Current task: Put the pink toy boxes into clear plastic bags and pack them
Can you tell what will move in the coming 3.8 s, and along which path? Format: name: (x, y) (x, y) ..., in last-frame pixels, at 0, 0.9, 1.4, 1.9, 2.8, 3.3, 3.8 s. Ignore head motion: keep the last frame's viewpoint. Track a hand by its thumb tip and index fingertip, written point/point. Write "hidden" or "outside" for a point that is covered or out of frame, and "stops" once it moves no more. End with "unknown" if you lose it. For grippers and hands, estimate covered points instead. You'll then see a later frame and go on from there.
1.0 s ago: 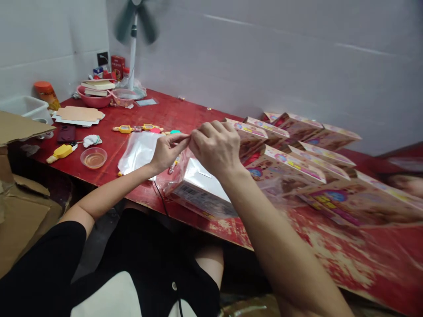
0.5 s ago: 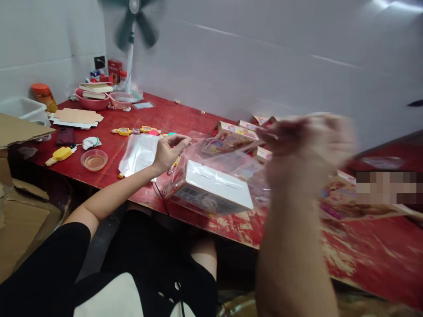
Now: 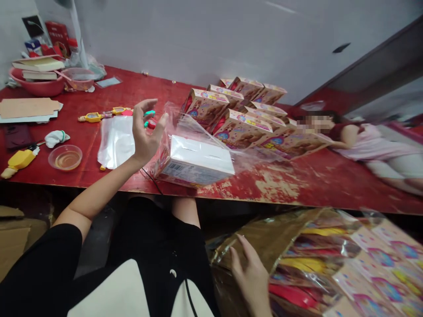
pink toy box: (196, 162) (205, 165) stops
clear plastic bag: (195, 150) (214, 152) (218, 152) (216, 160) (203, 163) (231, 167) (206, 163)
left hand: (166, 119)/(161, 109) (196, 158)/(192, 154) (198, 161)/(194, 149) (171, 112)/(171, 124) (156, 164)/(150, 163) (177, 138)/(167, 109) (177, 139)/(169, 128)

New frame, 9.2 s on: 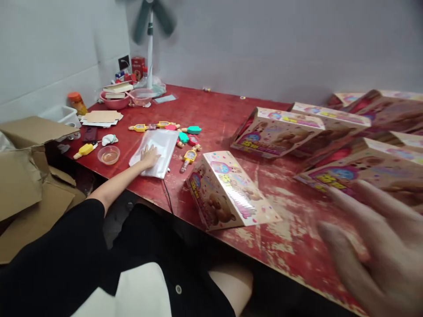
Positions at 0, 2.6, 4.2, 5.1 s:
clear plastic bag: hidden (251, 287) (218, 223) (193, 205)
left hand: (161, 154)/(160, 149) (212, 243)/(207, 227) (217, 213)/(217, 221) (213, 184)/(207, 178)

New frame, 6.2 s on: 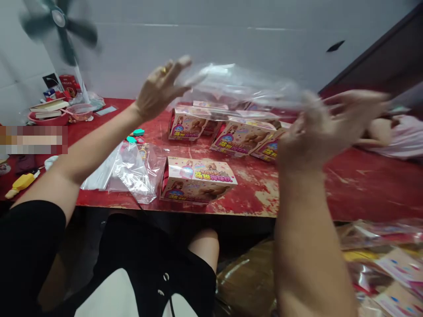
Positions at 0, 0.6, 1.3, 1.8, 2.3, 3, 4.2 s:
pink toy box: (196, 180) (196, 180) (196, 180) (198, 182) (201, 191) (184, 172) (184, 172)
clear plastic bag: (245, 90) (202, 171) (200, 167) (198, 172) (199, 197) (189, 163) (174, 158)
left hand: (184, 100)/(183, 95) (163, 163)/(168, 158) (158, 175)/(158, 179) (163, 178)/(160, 181) (164, 146)/(164, 146) (170, 140)/(162, 124) (160, 131)/(153, 116)
right hand: (285, 117)/(283, 111) (239, 188)/(234, 184) (235, 209)/(228, 207) unknown

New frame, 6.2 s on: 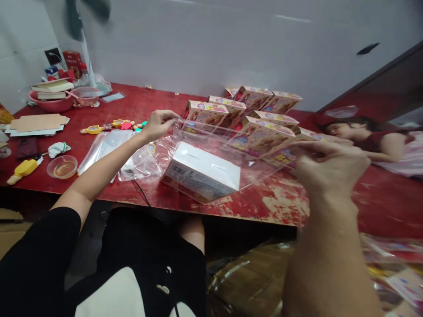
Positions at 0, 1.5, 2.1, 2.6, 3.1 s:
pink toy box: (200, 173) (211, 176) (211, 170) (208, 175) (214, 183)
clear plastic bag: (215, 160) (212, 174) (211, 168) (210, 173) (214, 181)
left hand: (176, 120)/(178, 121) (205, 171)/(206, 148) (179, 177)/(182, 148) (184, 148)/(187, 150) (205, 196)/(201, 161)
right hand: (291, 150)/(288, 145) (218, 180)/(254, 170) (227, 195)/(257, 179) (247, 184)/(245, 184) (257, 187)/(252, 188)

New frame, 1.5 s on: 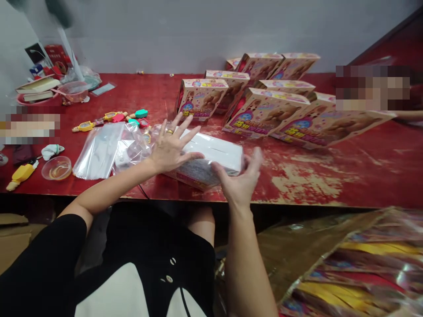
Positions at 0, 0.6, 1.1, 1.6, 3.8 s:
pink toy box: (206, 161) (204, 155) (201, 162) (211, 169) (212, 163)
clear plastic bag: (206, 159) (204, 153) (203, 159) (211, 167) (221, 145)
left hand: (198, 157)/(198, 131) (172, 166)/(170, 135) (171, 135)/(176, 136) (202, 184)/(196, 147) (193, 121)/(178, 89)
right hand: (214, 165)/(255, 149) (225, 181)/(258, 159) (245, 167)/(243, 166) (256, 168)/(252, 170) unknown

